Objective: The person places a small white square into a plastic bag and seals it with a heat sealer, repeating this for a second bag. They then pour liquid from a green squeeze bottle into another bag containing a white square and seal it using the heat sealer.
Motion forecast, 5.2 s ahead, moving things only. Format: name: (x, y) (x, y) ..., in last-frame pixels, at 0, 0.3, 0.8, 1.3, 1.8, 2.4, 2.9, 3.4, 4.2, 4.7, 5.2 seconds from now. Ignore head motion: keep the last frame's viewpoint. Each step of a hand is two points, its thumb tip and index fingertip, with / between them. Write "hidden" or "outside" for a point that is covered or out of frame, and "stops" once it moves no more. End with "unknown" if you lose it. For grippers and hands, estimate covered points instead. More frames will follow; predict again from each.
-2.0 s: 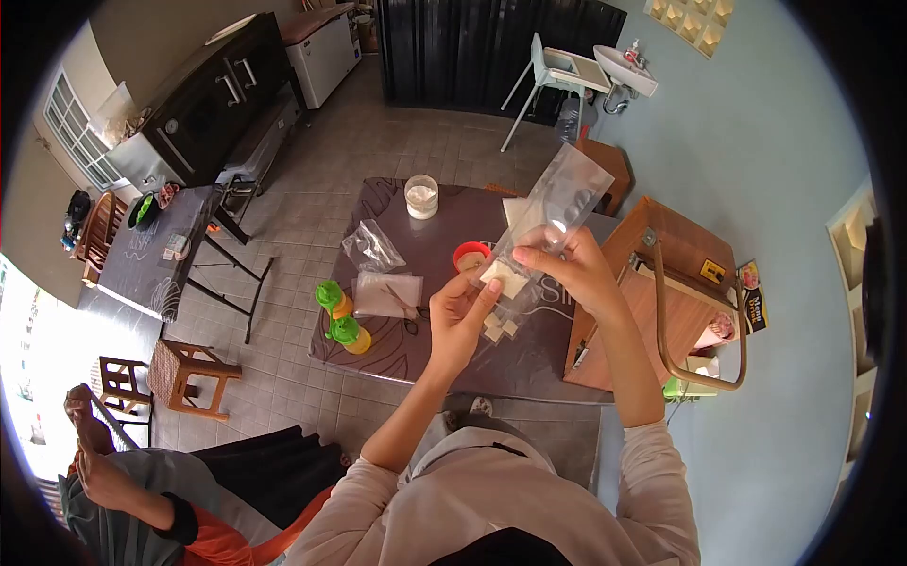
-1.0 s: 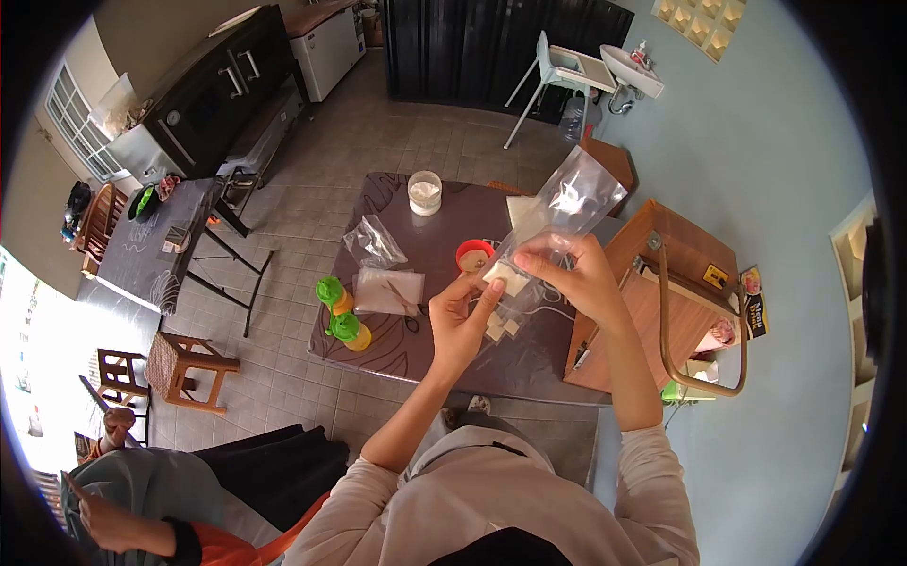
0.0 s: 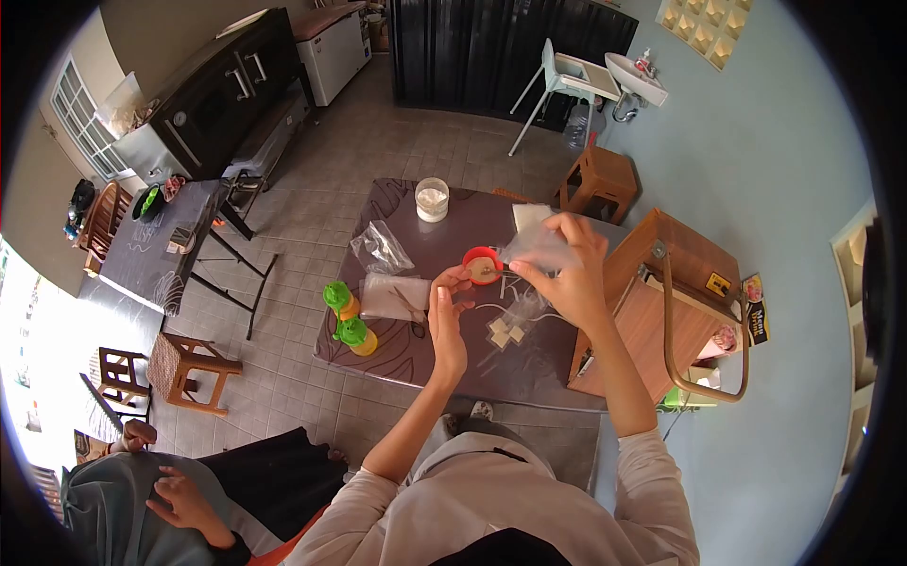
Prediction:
clear plastic bag with white square: (539, 252) (548, 249) (610, 296) (590, 334) (646, 360) (659, 310) (671, 294) (680, 267) stops
gold heat sealer handle: (707, 393) (707, 393) (707, 393) (706, 390) (774, 309) (785, 269) (774, 292) (766, 319) (742, 368) (726, 382) (714, 388)
left hand: (438, 288)/(459, 267) (494, 296)/(496, 274) (568, 345)/(571, 333) (564, 375)/(562, 367) (611, 384)/(613, 375) (648, 328)/(646, 325) (664, 306)/(660, 305) stops
right hand: (518, 265)/(531, 255) (519, 273)/(526, 264) (593, 325)/(597, 309) (687, 400)/(698, 393) (760, 306)/(773, 309) (768, 264)/(778, 269) (766, 290)/(776, 294) (758, 312)/(770, 319) (728, 354)/(740, 365) (710, 367)/(724, 380) (698, 374)/(710, 386)

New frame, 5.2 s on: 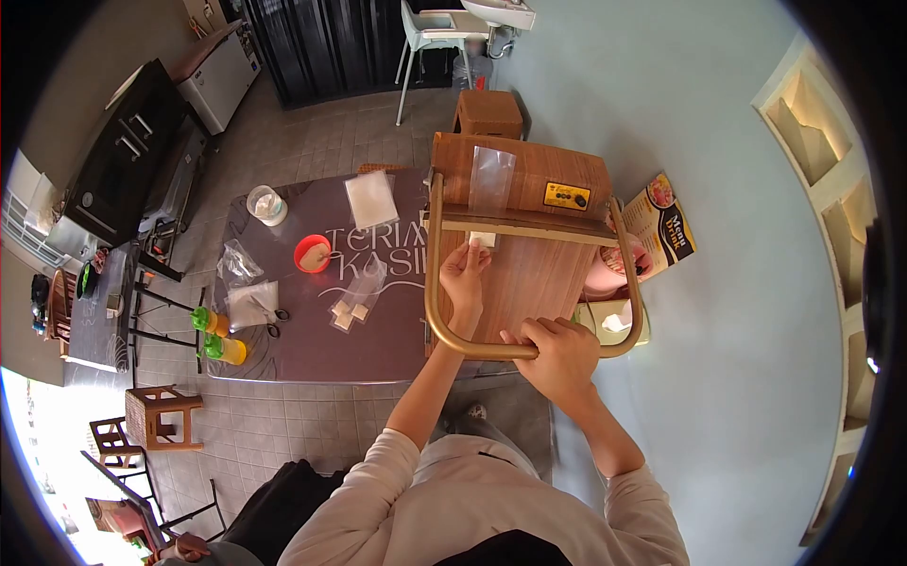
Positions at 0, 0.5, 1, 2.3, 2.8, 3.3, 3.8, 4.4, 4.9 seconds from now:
clear plastic bag with white square: (489, 197) (489, 199) (489, 200) (489, 202) (489, 202) (489, 202) (488, 199) (472, 249) (327, 318)
gold heat sealer handle: (536, 351) (532, 355) (532, 360) (525, 362) (526, 361) (526, 359) (549, 324) (570, 91) (550, 325)
left hand: (475, 240)/(478, 240) (474, 239)/(478, 240) (474, 242)/(478, 242) (474, 243)/(478, 244) (473, 244)/(478, 243) (475, 244)/(477, 245) (473, 244)/(478, 248) (458, 281)/(462, 279) (323, 350)/(325, 340)
right hand: (509, 333)/(537, 346) (503, 339)/(530, 348) (509, 335)/(527, 354) (522, 334)/(527, 348) (524, 335)/(530, 354) (519, 332)/(527, 347) (550, 312)/(553, 318) (561, 90)/(581, 93) (522, 323)/(547, 332)

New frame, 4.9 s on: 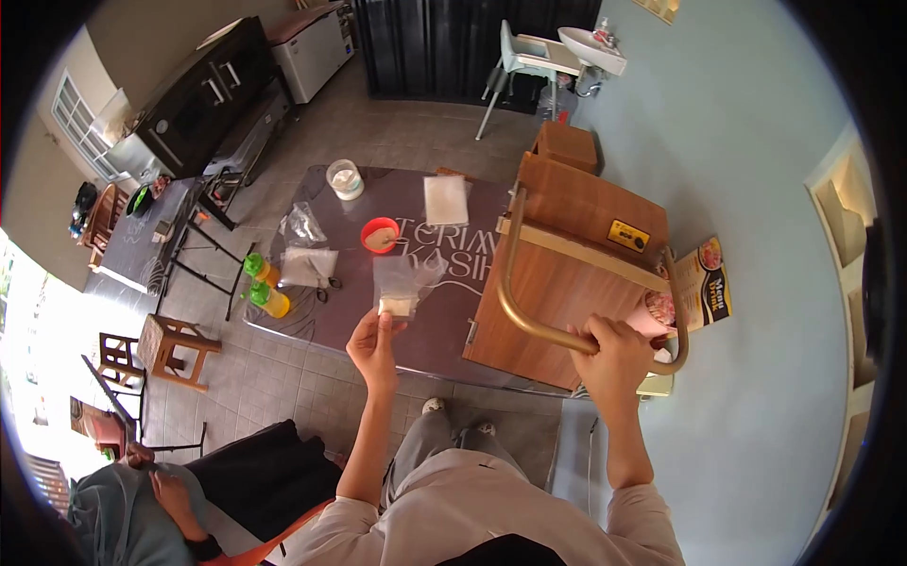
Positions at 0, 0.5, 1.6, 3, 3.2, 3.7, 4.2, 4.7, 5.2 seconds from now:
clear plastic bag with white square: (395, 286) (276, 239) (298, 203) (339, 245) (336, 246) (336, 246) (336, 246) (336, 246) hidden
clear plastic bag with white square: hidden hidden hidden (423, 277) (425, 270) (372, 202) (355, 210) (363, 187) (371, 219)
gold heat sealer handle: (591, 345) (573, 365) stops
left hand: (384, 314)/(387, 306) (345, 286)/(354, 274) (345, 268)/(352, 275) (363, 293)/(363, 289) (371, 297)/(370, 296) (340, 250)/(352, 250) (331, 243)/(343, 229) (331, 242)/(345, 223) (338, 247)/(344, 251)
right hand: (574, 328)/(594, 341) (469, 352)/(488, 339) (372, 247)/(374, 247) (422, 289)/(443, 289) (424, 283)/(431, 286) (375, 217)/(381, 217) (345, 218)/(353, 214) (350, 205)/(359, 200) (392, 223)/(398, 224)

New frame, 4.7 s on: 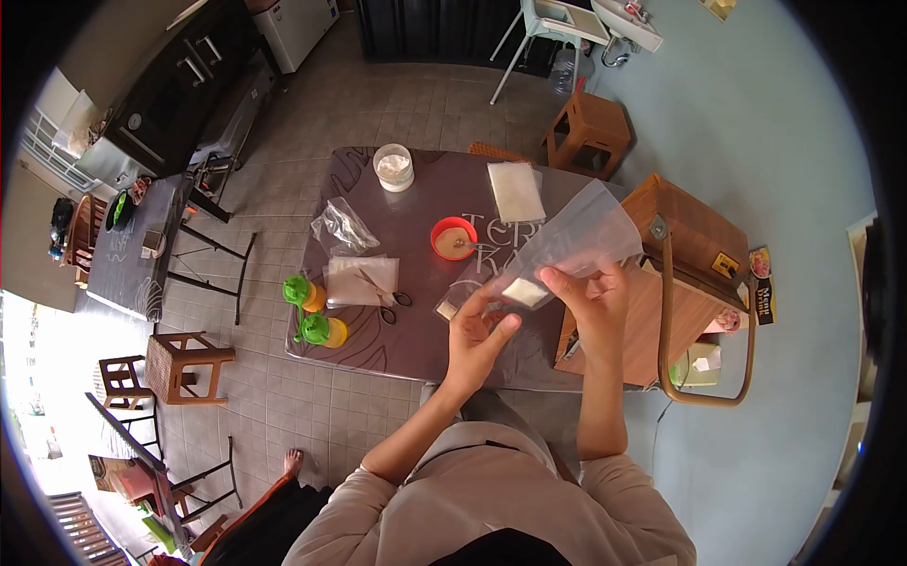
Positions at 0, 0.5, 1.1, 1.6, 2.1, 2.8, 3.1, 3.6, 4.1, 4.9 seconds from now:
clear plastic bag with white square: (565, 248) (498, 250) (460, 290) (480, 279) hidden hidden hidden hidden hidden hidden
clear plastic bag with white square: (488, 307) (488, 307) (496, 299) (550, 264) (554, 254) (474, 252) (461, 292) (471, 295) hidden hidden
clear plastic bag with white square: (483, 294) (483, 294) (483, 294) (483, 294) (483, 294) (483, 294) (483, 294) (521, 274) (556, 264) (542, 248)
left hand: (512, 318)/(501, 275) (459, 288)/(463, 290) (445, 313)/(434, 301) (463, 288)/(471, 289) (509, 310)/(515, 295) (445, 282)/(451, 290) (447, 307)/(447, 317) (465, 318)/(452, 314) (509, 299)/(514, 294) (483, 286)/(491, 286)
right hand: (548, 273)/(558, 265) (524, 254)/(521, 249) (487, 307)/(511, 301) (535, 283)/(538, 281) (534, 270)/(540, 264) (511, 254)/(504, 254) (501, 285)/(521, 288) (522, 283)/(529, 286) (540, 283)/(538, 277) (525, 264)/(522, 263)

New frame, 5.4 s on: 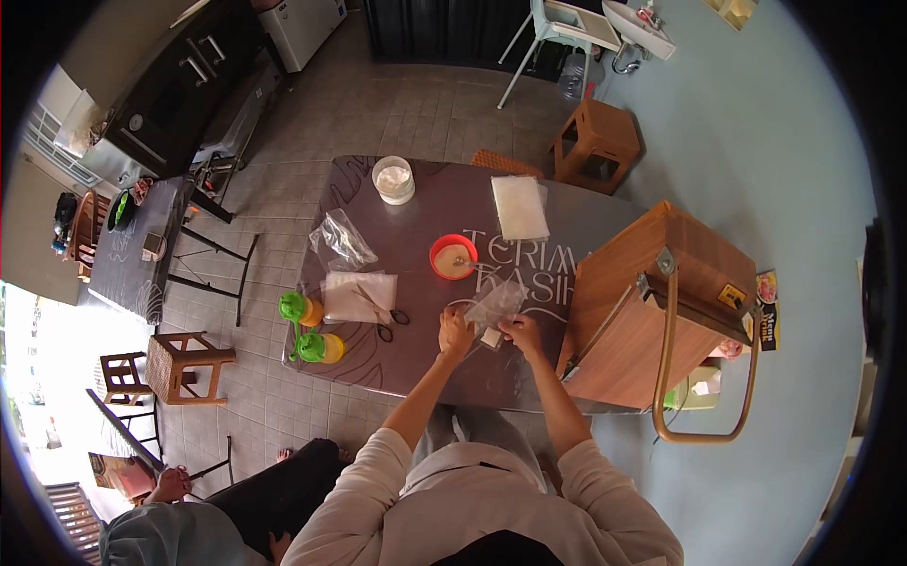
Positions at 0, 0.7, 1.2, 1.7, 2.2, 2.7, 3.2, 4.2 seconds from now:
clear plastic bag with white square: (495, 306) (507, 312) (502, 314) (502, 314) (512, 316) (482, 346) (428, 350) (358, 353)
left hand: (471, 324)/(461, 302) (485, 329)/(483, 317) (425, 321)/(448, 331) (353, 323)/(355, 321) (393, 361)/(395, 357) (461, 371)/(462, 369) (427, 367)/(423, 361) (390, 390)/(374, 368)
right hand: (500, 324)/(506, 317) (507, 333)/(517, 320) (421, 354)/(429, 331) (415, 336)/(419, 328) (511, 330)/(537, 329) (512, 337)/(530, 337) (420, 376)/(427, 366) (390, 341)/(388, 324)

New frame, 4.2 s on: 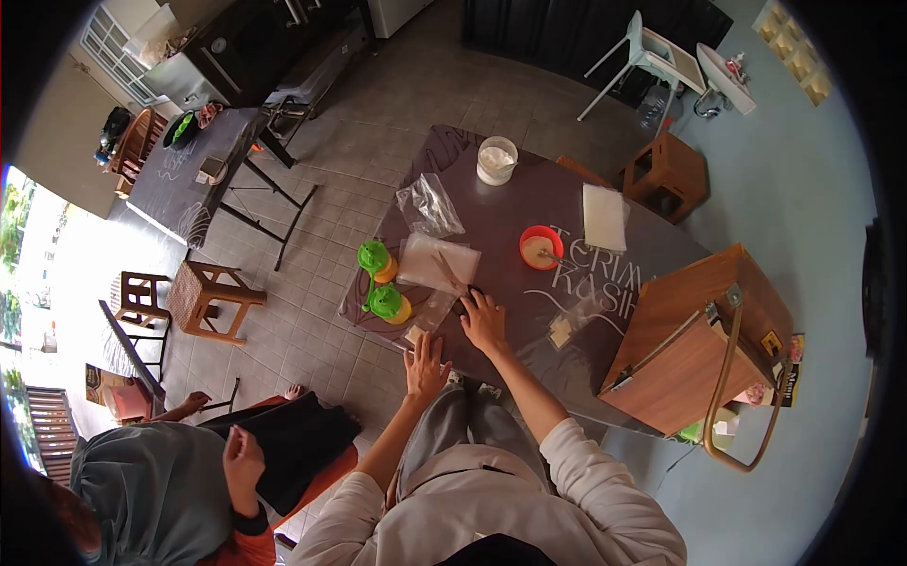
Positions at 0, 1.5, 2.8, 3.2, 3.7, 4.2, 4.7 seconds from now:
clear plastic bag with white square: (428, 320) (446, 333) (437, 357) (427, 367) (429, 375) (445, 358) (424, 358)
black-handled scissors: (459, 287) (534, 332) stops
left hand: (448, 363)/(438, 338) (458, 329)/(453, 315) (453, 363)/(440, 357) (444, 379)/(436, 371) (443, 389)/(436, 375) (434, 377)/(446, 372) (435, 381)/(443, 334)
right hand: (463, 314)/(465, 297) (495, 340)/(507, 321) (450, 348)/(445, 336) (441, 366)/(439, 354) (442, 384)/(434, 373) (471, 353)/(480, 343) (444, 354)/(443, 346)

